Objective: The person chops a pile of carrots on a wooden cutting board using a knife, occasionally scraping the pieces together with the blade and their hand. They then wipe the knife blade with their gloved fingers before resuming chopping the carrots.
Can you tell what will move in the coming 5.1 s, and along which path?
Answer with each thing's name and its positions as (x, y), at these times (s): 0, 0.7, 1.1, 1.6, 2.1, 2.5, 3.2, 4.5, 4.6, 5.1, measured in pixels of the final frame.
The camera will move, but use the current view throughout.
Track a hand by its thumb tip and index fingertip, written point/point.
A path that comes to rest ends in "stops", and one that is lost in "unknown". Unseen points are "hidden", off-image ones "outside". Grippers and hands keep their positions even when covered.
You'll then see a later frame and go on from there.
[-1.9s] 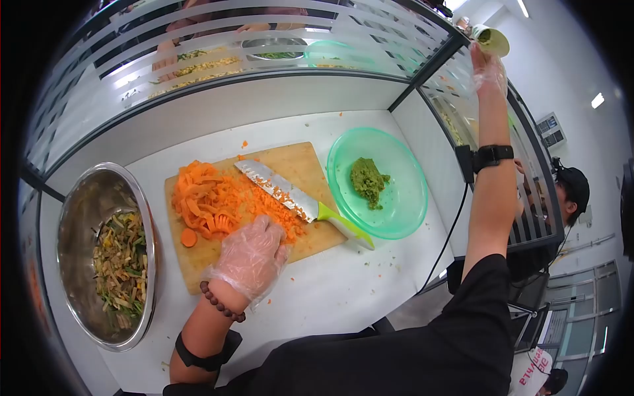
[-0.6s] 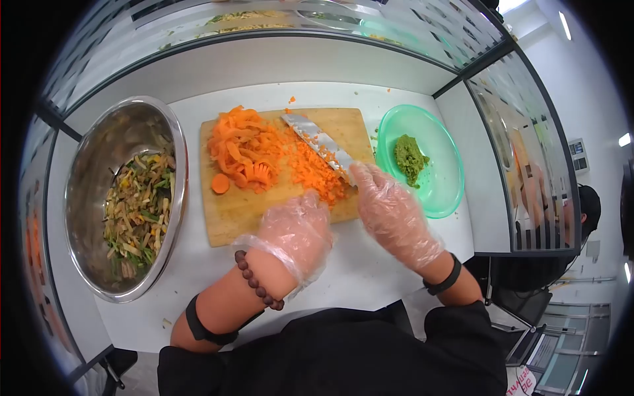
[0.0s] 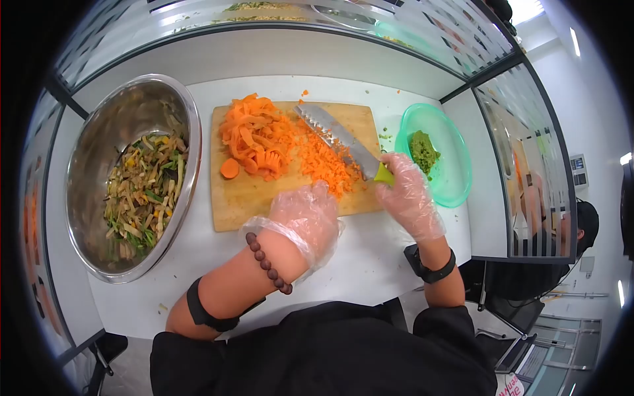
green-handled kitchen knife: (355, 153) (360, 130) (369, 143) (382, 137) (370, 148) (370, 147) (366, 156) (359, 152) stops
right hand: (385, 182)/(384, 159) (392, 151)/(381, 135) (398, 165)/(392, 151) (400, 171)/(400, 150) (381, 178)/(386, 154) (381, 181)/(386, 163) (372, 187)/(377, 167) (369, 188)/(375, 166) (373, 186)/(377, 165) (386, 180)/(383, 163)

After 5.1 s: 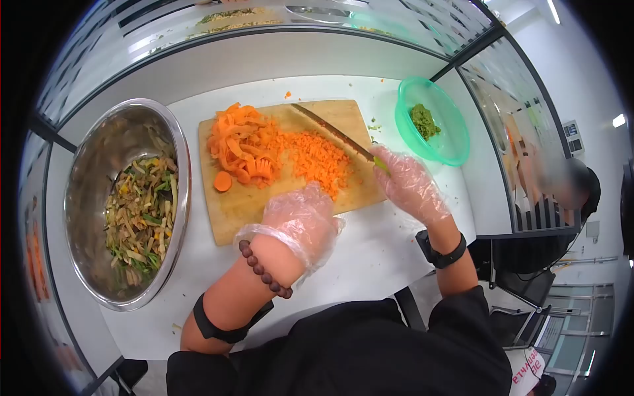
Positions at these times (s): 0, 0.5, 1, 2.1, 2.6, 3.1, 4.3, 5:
green-handled kitchen knife: (354, 146) (361, 150) (369, 185) (364, 174) (354, 158) (351, 162) (350, 153) (337, 163)
left hand: (334, 224)/(315, 210) (331, 223)/(315, 209) (300, 186)/(300, 159) (267, 167)/(272, 136) (295, 187)/(298, 155) (328, 214)/(325, 164) (328, 212)/(323, 162) (314, 221)/(317, 171)
right hand: (379, 171)/(375, 155) (386, 169)/(382, 156) (393, 192)/(402, 189) (377, 198)/(383, 188) (375, 177)/(382, 173) (372, 183)/(381, 180) (366, 167)/(374, 166) (357, 184)/(361, 182)

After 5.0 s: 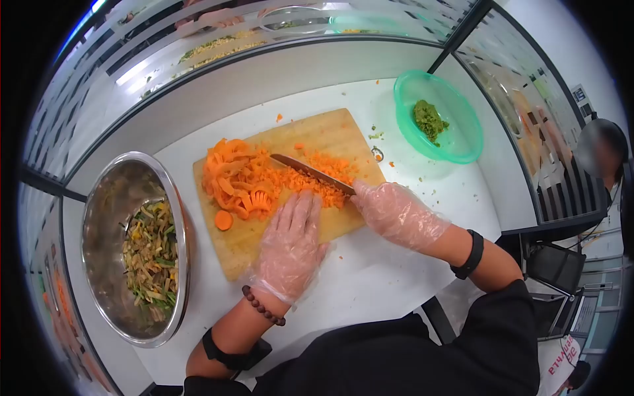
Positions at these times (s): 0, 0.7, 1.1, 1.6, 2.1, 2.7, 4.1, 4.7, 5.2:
green-handled kitchen knife: (337, 184) (351, 178) (342, 187) (335, 187) (335, 195) (338, 223) (321, 217) (331, 189) (326, 181)
left hand: (321, 247)/(315, 197) (323, 244)/(310, 193) (322, 259)/(311, 216) (318, 256)/(312, 216) (320, 262)/(322, 222) (277, 241)/(291, 219) (292, 250)/(292, 231) (295, 252)/(293, 236) (297, 252)/(293, 238)
right hand: (361, 204)/(366, 200) (371, 199)/(378, 194) (365, 210)/(371, 206) (355, 211)/(362, 206) (359, 222)/(365, 213) (364, 255)/(352, 227) (339, 239)/(334, 209) (354, 217)/(342, 170) (352, 211)/(333, 162)

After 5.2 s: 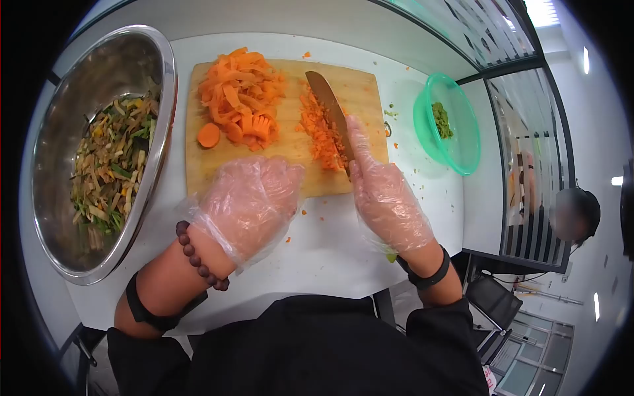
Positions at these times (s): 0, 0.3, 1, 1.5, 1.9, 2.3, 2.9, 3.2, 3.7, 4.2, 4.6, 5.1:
green-handled kitchen knife: (342, 134) (344, 128) (362, 127) (364, 131) (354, 130) (349, 124) (345, 133) (328, 129) (323, 135) (314, 137) (305, 129) (303, 128)
left hand: (287, 198)/(287, 182) (288, 196)/(285, 182) (288, 197)/(283, 193) (293, 202)/(297, 183) (293, 202)/(298, 182) (290, 203)/(292, 186) (289, 201)/(291, 185) (289, 202)/(293, 182) (288, 201)/(290, 184) (284, 201)/(285, 182) (285, 150)/(297, 131) (271, 136)/(280, 111)
right hand: (357, 174)/(357, 118) (360, 162)/(357, 110) (377, 159)/(379, 108) (380, 156)/(377, 107) (377, 168)/(371, 105) (363, 162)/(361, 107) (364, 164)/(359, 109) (345, 172)/(346, 114) (340, 178)/(344, 115) (330, 177)/(335, 121) (316, 180)/(323, 121) (315, 184)/(326, 124)

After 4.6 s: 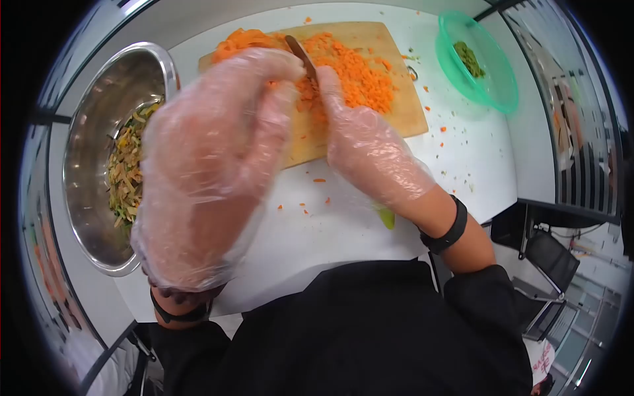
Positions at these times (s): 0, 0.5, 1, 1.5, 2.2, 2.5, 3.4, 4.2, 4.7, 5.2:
green-handled kitchen knife: (317, 84) (315, 83) (311, 91) (338, 88) (375, 85) (397, 72) (430, 97) (402, 60) (421, 87) (461, 98)
pile of diced carrots: (354, 77) (354, 77) (354, 77) (364, 69) (345, 76) (363, 77) stops
left hand: (273, 94)/(285, 74) (249, 81)/(255, 58) (256, 78)/(260, 66) (246, 84)/(257, 68) (277, 111)/(292, 76) (355, 162)/(387, 99) (349, 68)/(362, 44) (377, 76)/(410, 39) (371, 113)/(407, 69) (338, 88)/(354, 39)
right hand: (342, 133)/(334, 72) (341, 137)/(339, 75) (330, 133)/(331, 68) (357, 118)/(363, 57) (384, 99)/(384, 61) (414, 97)/(390, 59) (464, 141)/(424, 80) (442, 124)/(431, 60) (461, 144)/(449, 75) (507, 158)/(498, 94)

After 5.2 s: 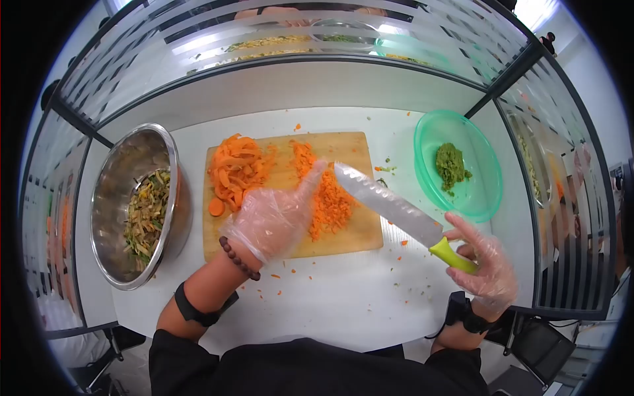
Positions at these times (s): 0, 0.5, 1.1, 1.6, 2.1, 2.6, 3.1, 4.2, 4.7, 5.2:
green-handled kitchen knife: (409, 219) (402, 224) (353, 225) (353, 221) (369, 209) (396, 189) (352, 161) (349, 182) (347, 184) (342, 183)
left hand: (297, 205)/(316, 162) (295, 196)/(309, 158) (260, 168)/(304, 169) (249, 174)/(299, 172) (248, 192)/(291, 196) (278, 256)/(282, 237) (280, 271)/(279, 246) (280, 272)/(281, 238) stops
right hand: (453, 277)/(450, 213) (452, 274)/(441, 216) (373, 268)/(360, 241) (367, 260)/(358, 237) (377, 252)/(371, 227) (406, 219)/(411, 207) (371, 179)/(375, 176) (363, 200)/(374, 196) (358, 198)/(372, 197) (355, 200)/(367, 198)

